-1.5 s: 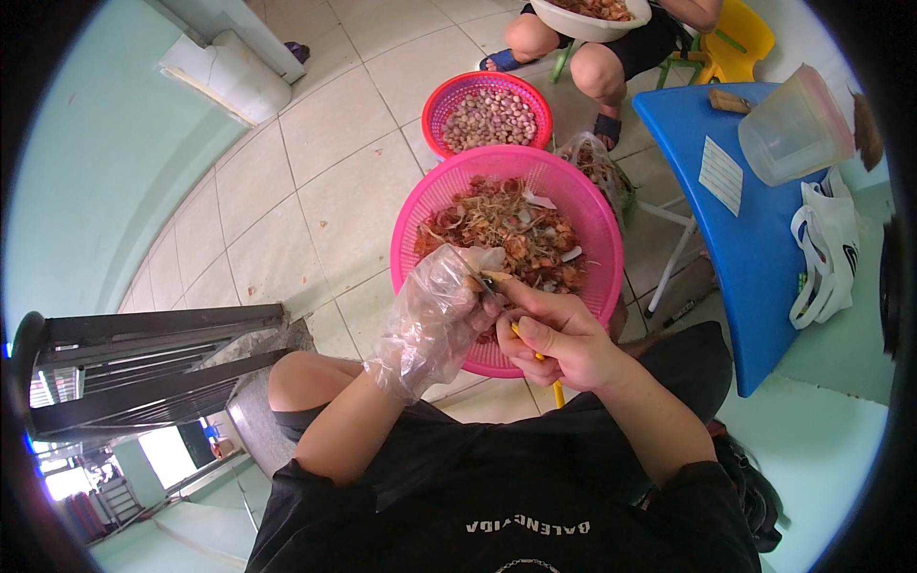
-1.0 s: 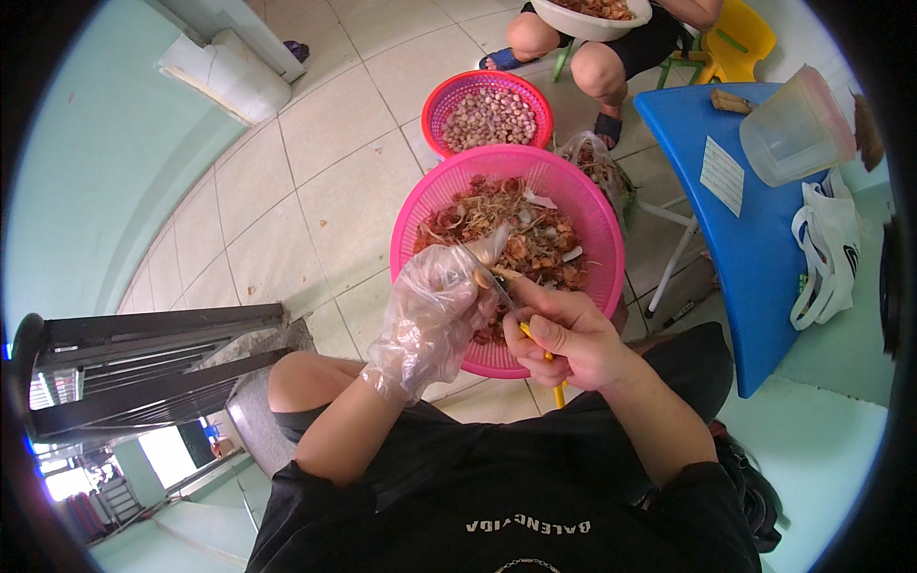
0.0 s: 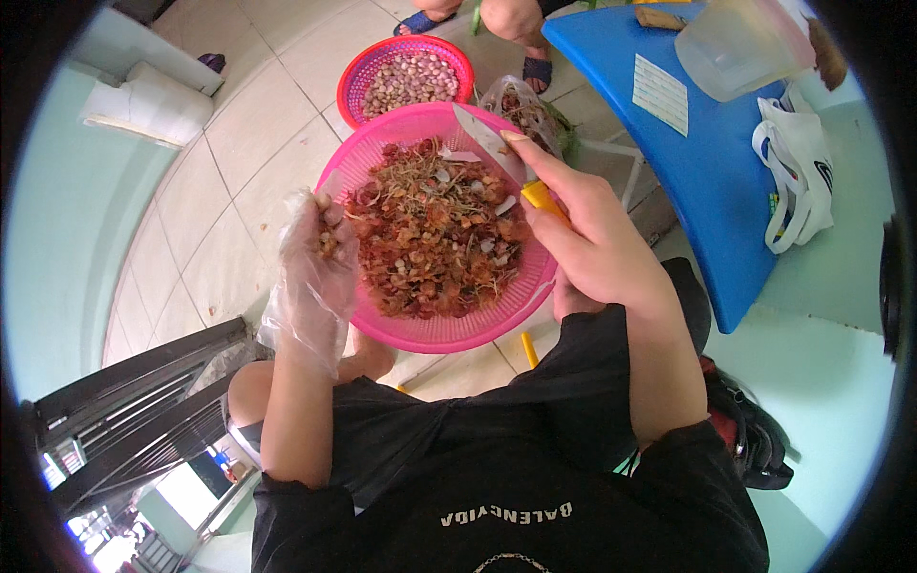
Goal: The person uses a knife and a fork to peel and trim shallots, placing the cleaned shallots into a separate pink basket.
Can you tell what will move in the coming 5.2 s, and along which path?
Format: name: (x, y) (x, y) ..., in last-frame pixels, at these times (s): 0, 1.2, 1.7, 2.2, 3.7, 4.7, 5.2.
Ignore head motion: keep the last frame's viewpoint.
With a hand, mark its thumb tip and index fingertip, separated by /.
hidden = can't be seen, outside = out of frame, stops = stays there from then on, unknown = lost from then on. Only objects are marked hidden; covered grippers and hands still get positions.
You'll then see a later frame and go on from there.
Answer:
yellow-handled knife: (524, 178) (538, 164) (522, 171) (514, 174) (413, 269) (461, 259) (501, 180)
handful of small shallots: (328, 229) hidden hidden hidden (385, 251) (410, 235) hidden
left hand: (303, 198)/(323, 202) (439, 239)/(421, 238) (462, 256)/(440, 256) (447, 251)/(444, 252) (363, 236)/(377, 242) (400, 216)/(403, 218) (383, 226)/(365, 236)
right hand: (535, 205)/(518, 139) (544, 184)/(544, 167) (536, 187)/(527, 161) (529, 194)/(520, 168) (418, 288)/(391, 241) (456, 237)/(419, 220) (497, 178)/(463, 153)

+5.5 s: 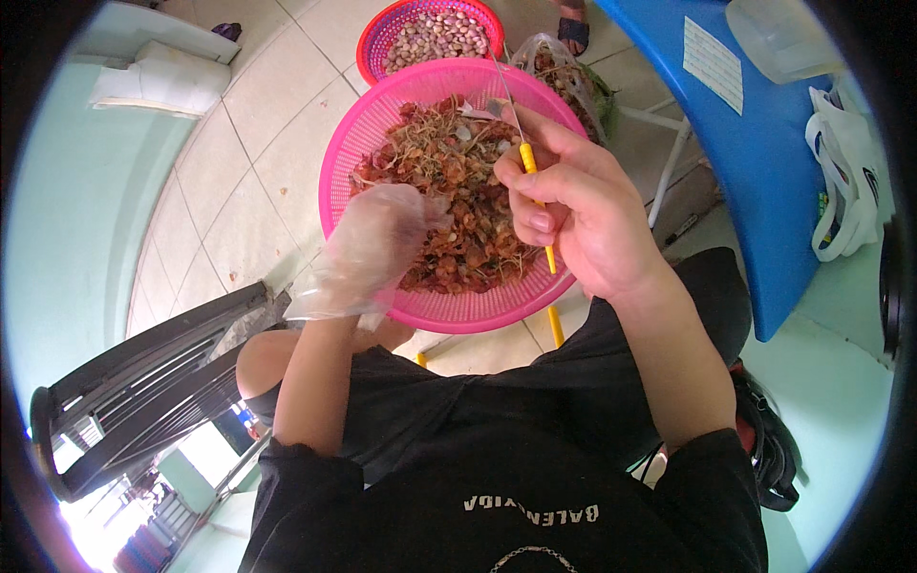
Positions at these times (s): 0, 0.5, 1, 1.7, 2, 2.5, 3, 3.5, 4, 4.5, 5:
yellow-handled knife: (526, 152) (524, 158) (518, 159) (511, 171) (468, 227) (477, 237) (443, 217) (453, 220) (446, 236) (447, 239) (442, 219)
handful of small shallots: hidden hidden hidden hidden (411, 195) (413, 204) (413, 213) (420, 208) (404, 216) (405, 218) (400, 203)
left hand: (428, 221)/(425, 217) (423, 216)/(422, 215) (397, 222)/(396, 216) (411, 197)/(397, 203) (393, 176)/(396, 191) (410, 177)/(430, 194) (400, 175)/(420, 180) (405, 188)/(420, 193) (390, 201)/(396, 202) (389, 207)/(402, 212) (380, 186)/(401, 192)
right hand: (524, 179)/(486, 115) (520, 184)/(484, 124) (508, 179)/(477, 127) (493, 188)/(470, 152) (450, 206)/(426, 177) (466, 208)/(441, 171) (457, 231)/(432, 180) (457, 225)/(428, 184) (449, 235)/(418, 187) (459, 231)/(410, 190) (456, 222)/(436, 187)

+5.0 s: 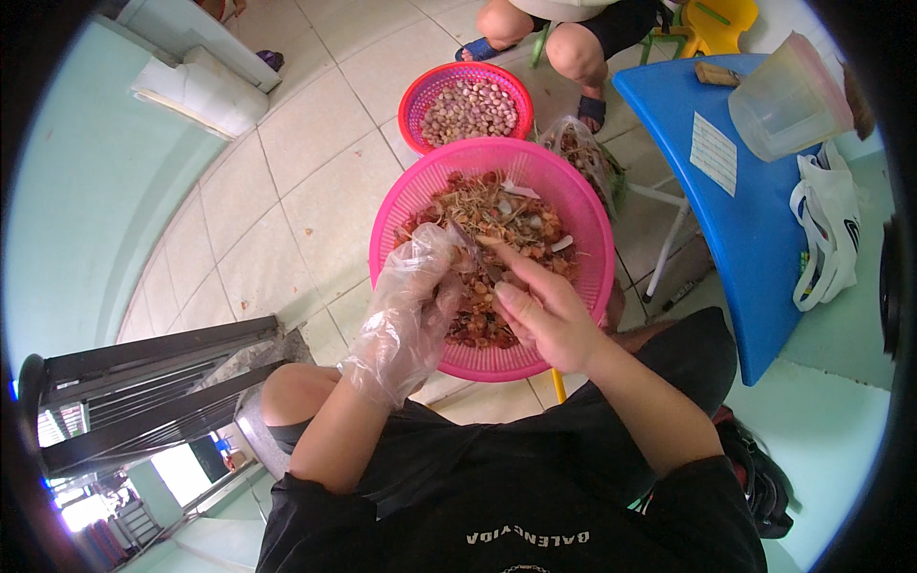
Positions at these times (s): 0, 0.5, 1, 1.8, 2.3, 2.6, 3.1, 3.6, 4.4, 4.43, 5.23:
yellow-handled knife: (490, 279) (490, 288) (490, 298) (488, 297) (483, 294) (481, 290) (493, 300) stops
handful of small shallots: (458, 262) (447, 259) (426, 266) (426, 272) (450, 283) (453, 282) (445, 263) (450, 274) (446, 275) (446, 275) (452, 266)
left hand: (443, 246)/(459, 253) (437, 257)/(453, 243) (428, 251)/(427, 233) (432, 251)/(435, 241) (441, 259)/(449, 253) (440, 257)/(457, 252) (428, 247)/(440, 233) (443, 263)/(448, 249) (446, 258)/(455, 245) (446, 260)/(454, 246) (445, 259)/(448, 247)
right hand: (505, 283)/(484, 252) (500, 304)/(485, 249) (503, 315)/(487, 261) (501, 322)/(487, 262) (497, 323)/(488, 255) (495, 321)/(487, 256) (495, 304)/(470, 266) (493, 300)/(461, 259) (493, 303)/(462, 263) (495, 302)/(462, 264) (495, 292)/(470, 256)

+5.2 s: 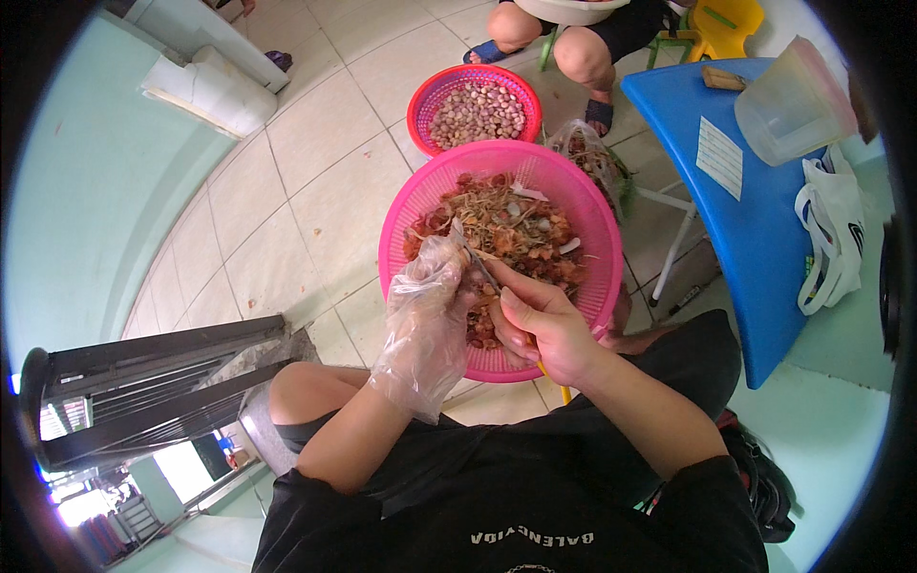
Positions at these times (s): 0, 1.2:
yellow-handled knife: (504, 301) (487, 295)
right hand: (505, 293)/(480, 257) (496, 316)/(477, 264)

